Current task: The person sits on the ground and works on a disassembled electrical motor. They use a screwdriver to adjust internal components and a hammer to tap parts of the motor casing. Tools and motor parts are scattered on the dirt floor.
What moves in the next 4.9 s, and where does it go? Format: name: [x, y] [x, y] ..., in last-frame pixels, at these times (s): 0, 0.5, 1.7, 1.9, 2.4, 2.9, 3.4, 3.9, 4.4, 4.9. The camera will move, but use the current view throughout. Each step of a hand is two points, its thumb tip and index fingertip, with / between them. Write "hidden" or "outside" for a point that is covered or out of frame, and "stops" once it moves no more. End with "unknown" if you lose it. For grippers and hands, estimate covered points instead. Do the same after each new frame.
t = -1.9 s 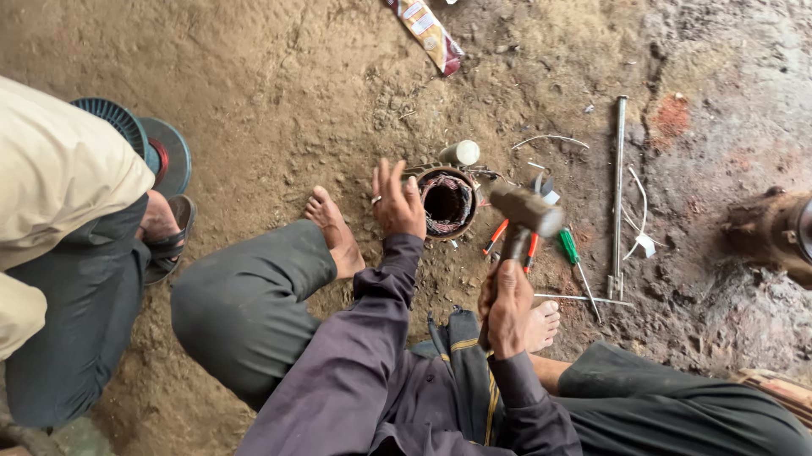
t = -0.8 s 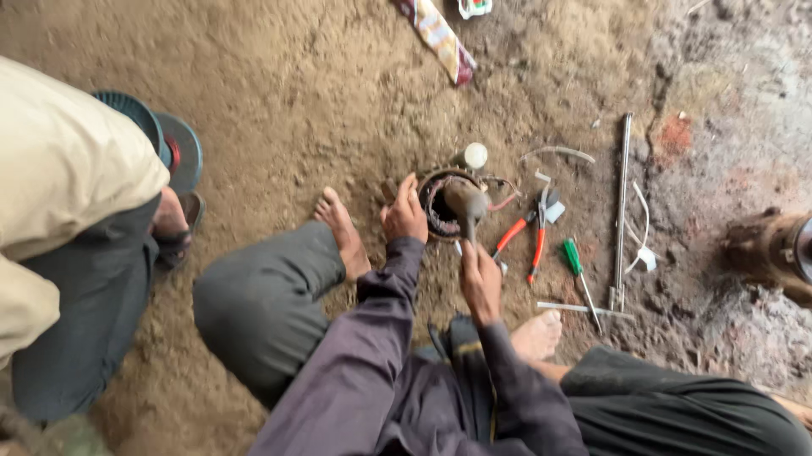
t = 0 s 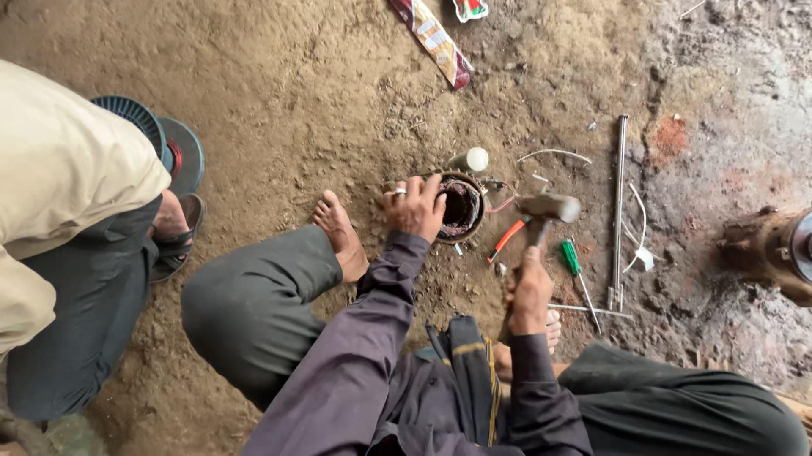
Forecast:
steel-headed hammer: [543, 227] [576, 244] [593, 198] [594, 190] stops
green-handled screwdriver: [579, 275] [579, 275] [579, 275] [579, 275] [579, 275] [579, 275] [579, 275] [579, 275] [579, 275] [565, 260]
left hand: [442, 197]/[434, 180] [451, 190]/[444, 177] [437, 173]/[439, 165] [415, 184]/[415, 172] [430, 226]/[399, 209] [421, 238]/[421, 234] [422, 243]/[419, 238] [418, 244]/[417, 242] [410, 234]/[406, 231] [420, 236]/[402, 220]
right hand: [535, 255]/[518, 275] [570, 260]/[547, 275] [604, 251]/[622, 253] [641, 264]/[647, 269] [573, 242]/[564, 249] [558, 235]/[554, 241] [546, 224]/[541, 232] [536, 219]/[529, 225] [582, 261]/[581, 260] [559, 261]/[571, 253]

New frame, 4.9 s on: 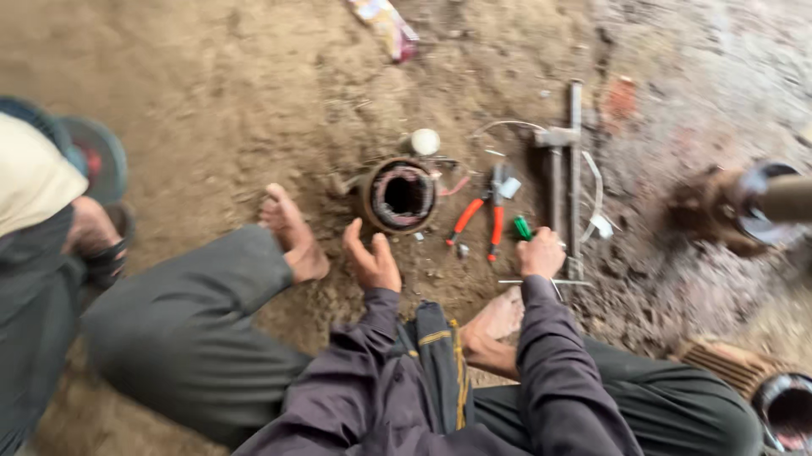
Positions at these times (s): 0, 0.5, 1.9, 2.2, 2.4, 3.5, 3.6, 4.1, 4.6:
green-handled screwdriver: [530, 239] [535, 216] [484, 273] [481, 281] [488, 296] [459, 279] [459, 277] [457, 257] [477, 249]
left hand: [377, 237]/[355, 222] [381, 237]/[367, 223] [347, 153]/[354, 153] [343, 161]/[350, 160] [337, 161]/[346, 162] [338, 154]/[329, 148] [346, 158]/[321, 154] [351, 166]/[336, 160] [350, 164]/[332, 155]
right hand: [525, 242]/[536, 233] [519, 213]/[532, 208] [466, 262]/[475, 264] [464, 270]/[471, 269] [469, 284]/[477, 281] [450, 269]/[460, 280] [451, 268]/[462, 279] [438, 260]/[451, 253] [461, 251]/[467, 259]

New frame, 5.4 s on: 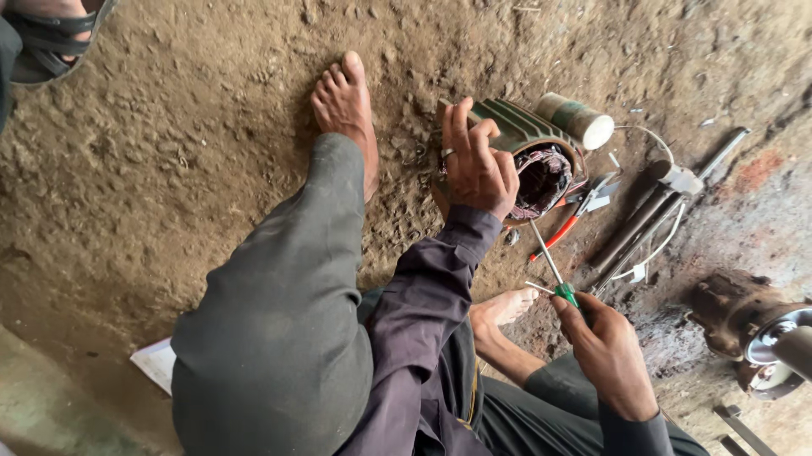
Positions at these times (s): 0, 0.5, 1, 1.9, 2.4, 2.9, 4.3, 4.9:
green-handled screwdriver: [560, 282] [577, 332] [560, 320] [539, 309] [572, 304] [518, 276] [562, 251] [584, 270]
left hand: [486, 147]/[489, 128] [490, 139]/[494, 115] [531, 242]/[541, 162] [512, 229]/[544, 142] [515, 230]/[545, 144] [514, 226]/[543, 143] [529, 232]/[541, 139] [530, 234]/[543, 138]
right hand: [560, 303]/[559, 309] [580, 352]/[564, 346] [558, 342]/[551, 326] [540, 329]/[530, 313] [576, 323]/[580, 318] [516, 280]/[506, 284] [564, 262]/[575, 248] [606, 284]/[598, 273]

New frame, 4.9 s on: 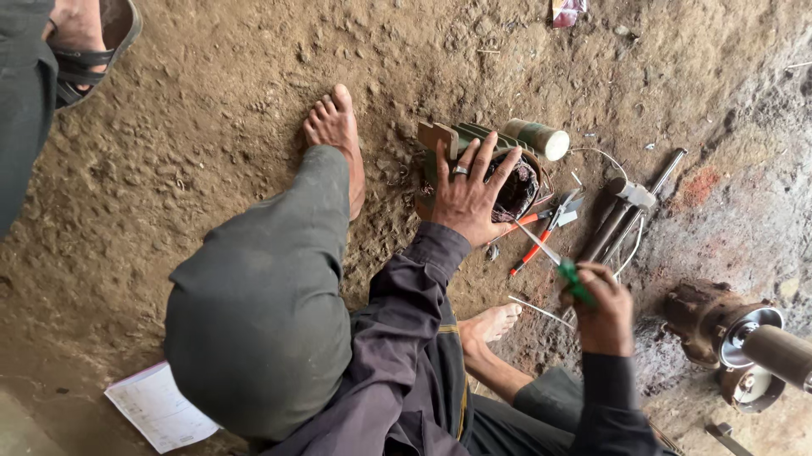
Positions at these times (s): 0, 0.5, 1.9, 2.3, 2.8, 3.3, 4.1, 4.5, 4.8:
green-handled screwdriver: [561, 263] [558, 242] [540, 309] [562, 325] [564, 319] [550, 308] [542, 313] [538, 313] [536, 311]
left hand: [511, 236]/[515, 147] [513, 231]/[504, 142] [512, 227]/[510, 197] [530, 208]/[528, 189] [548, 182]/[544, 162] [567, 173]/[558, 162] [542, 190]/[525, 180] [533, 192]/[517, 182] [535, 198]/[518, 186]
right hand: [580, 273]/[573, 266] [584, 225]/[574, 249] [540, 317]/[535, 308] [560, 340]/[562, 326] [562, 330]/[564, 315] [547, 319]/[551, 304] [538, 322]/[540, 310] [535, 323]/[536, 310] [531, 324]/[535, 310]

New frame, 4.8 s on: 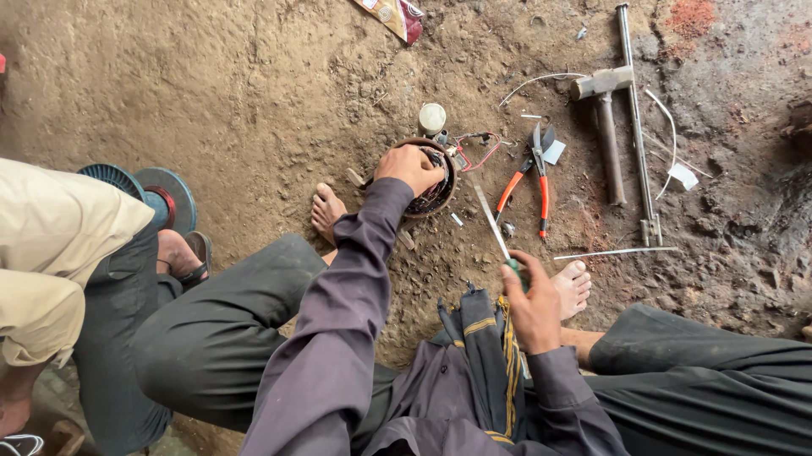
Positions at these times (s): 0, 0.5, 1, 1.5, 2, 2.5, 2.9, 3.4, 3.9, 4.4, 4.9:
green-handled screwdriver: [506, 256] [512, 243] [491, 251] [527, 212] [545, 158] [590, 128] [601, 163] [626, 157] [604, 160] [566, 195] [557, 190]
left hand: [442, 171]/[430, 173] [419, 158]/[411, 159] [429, 196]/[413, 186] [432, 181]/[422, 191] [434, 181]/[424, 189] [424, 181]/[428, 193] [414, 179]/[421, 191] [419, 180]/[427, 194] [420, 175]/[428, 193] [427, 171]/[429, 190] [419, 170]/[422, 188]
right hand: [505, 270]/[510, 255] [505, 252]/[516, 239] [493, 264]/[495, 250] [529, 223]/[536, 207] [548, 170]/[547, 150] [590, 129]/[595, 124] [606, 158]/[607, 163] [633, 156]/[638, 150] [611, 153]/[610, 158] [566, 193]/[569, 204] [554, 191]/[561, 203]

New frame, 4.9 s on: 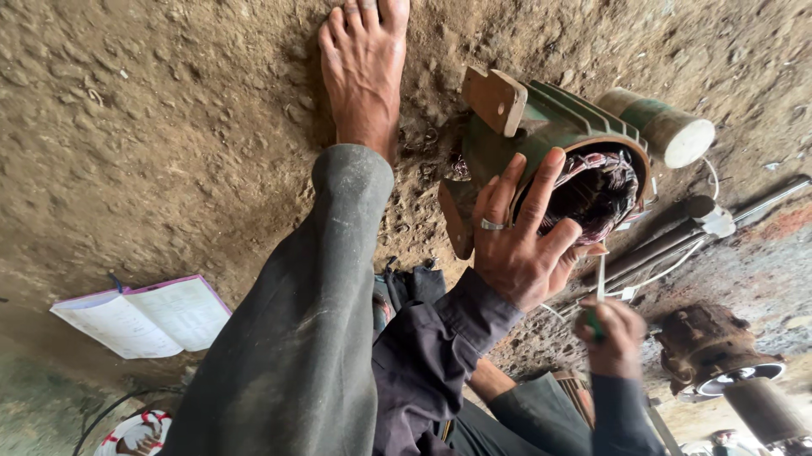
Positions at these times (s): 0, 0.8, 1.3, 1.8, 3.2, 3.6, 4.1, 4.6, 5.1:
green-handled screwdriver: [599, 303] [620, 294] [677, 313] [710, 275] [636, 380] [657, 213] [654, 198] [649, 199] [657, 197]
left hand: [604, 242]/[558, 231] [594, 232]/[566, 238] [593, 240]/[582, 209] [591, 228]/[585, 201] [634, 182]/[607, 157] [619, 196]/[620, 159] [644, 176]/[643, 142] [647, 177]/[640, 125] [645, 145]/[633, 112]
right hand: [600, 309]/[585, 308] [631, 295]/[604, 300] [706, 374]/[729, 345] [764, 271]/[798, 277] [621, 401]/[625, 363] [655, 210]/[655, 173] [637, 190]/[656, 180] [643, 195]/[652, 172] [635, 177]/[676, 176]

